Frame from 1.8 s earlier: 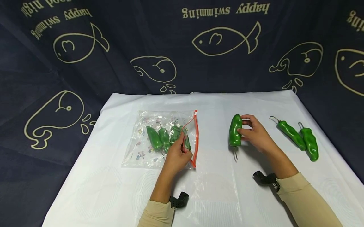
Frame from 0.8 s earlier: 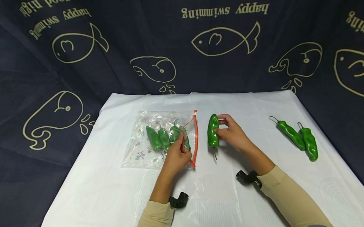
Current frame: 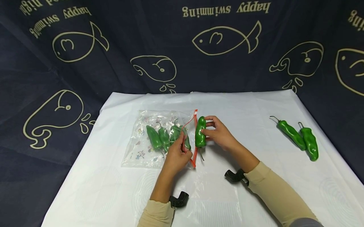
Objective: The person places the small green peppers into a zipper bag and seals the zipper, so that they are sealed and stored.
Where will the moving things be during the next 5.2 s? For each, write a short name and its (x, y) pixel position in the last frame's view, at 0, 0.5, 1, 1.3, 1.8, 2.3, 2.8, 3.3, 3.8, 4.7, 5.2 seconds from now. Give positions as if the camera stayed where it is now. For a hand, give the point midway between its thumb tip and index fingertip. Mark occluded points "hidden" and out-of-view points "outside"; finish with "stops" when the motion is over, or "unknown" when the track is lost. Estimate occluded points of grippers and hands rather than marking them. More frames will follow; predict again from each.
small green pepper: (200, 132) (194, 136) (193, 137) (193, 137) (192, 137) (191, 136) (190, 136) (189, 137) stops
right hand: (203, 126) (197, 129) (195, 130) (196, 131) (196, 131) (196, 131) (195, 131) (193, 133) (191, 136) (190, 141) (191, 135)

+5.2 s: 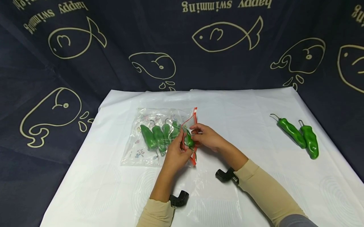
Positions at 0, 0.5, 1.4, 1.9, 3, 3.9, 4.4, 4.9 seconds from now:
small green pepper: (188, 138) (188, 138) (188, 139) (186, 139) (180, 134) stops
right hand: (191, 134) (192, 133) (190, 134) (188, 136) (189, 133) (220, 119) (251, 117) (268, 116)

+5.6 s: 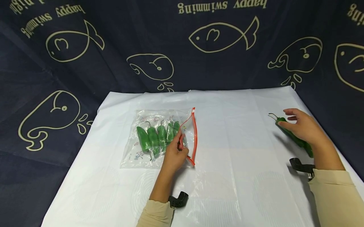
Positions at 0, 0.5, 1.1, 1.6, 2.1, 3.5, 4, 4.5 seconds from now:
small green pepper: (289, 132) (289, 130) (288, 129) (284, 130) (279, 127) (253, 125) (242, 125) (227, 130)
right hand: (282, 117) (286, 122) (289, 124) (286, 119) (283, 117) (259, 116) (248, 116) (232, 122)

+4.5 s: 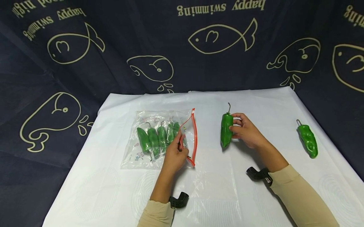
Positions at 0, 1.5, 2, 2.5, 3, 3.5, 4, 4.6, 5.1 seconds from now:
small green pepper: (226, 131) (193, 139) (191, 141) (190, 142) (189, 142) (185, 139) (181, 138) stops
right hand: (231, 122) (196, 130) (194, 135) (194, 134) (193, 134) (192, 136) (189, 136) (200, 132) (221, 129)

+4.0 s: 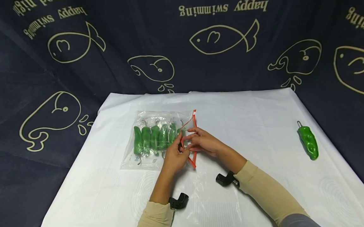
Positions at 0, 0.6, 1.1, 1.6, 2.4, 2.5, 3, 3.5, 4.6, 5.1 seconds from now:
small green pepper: (309, 142) (309, 142) (309, 142) (309, 142) (309, 142) (309, 142) (309, 143) (309, 143) (301, 137) (284, 133)
right hand: (189, 136) (201, 133) (221, 130) (254, 125) (310, 125) (314, 127) (317, 133) (312, 133) (303, 128) (285, 124)

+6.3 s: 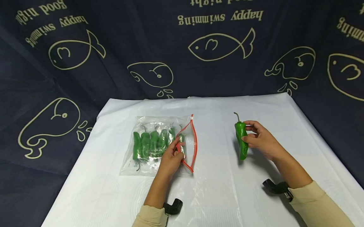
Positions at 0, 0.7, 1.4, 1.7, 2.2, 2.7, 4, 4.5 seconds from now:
small green pepper: (242, 140) (221, 147) (202, 149) (198, 147) (192, 143) (189, 145) (186, 142) (186, 140)
left hand: (181, 146) (181, 146) (181, 146) (181, 146) (181, 145) (181, 146) (186, 144) (192, 150)
right hand: (244, 131) (221, 137) (200, 140) (196, 138) (191, 134) (193, 135) (192, 137) (196, 137)

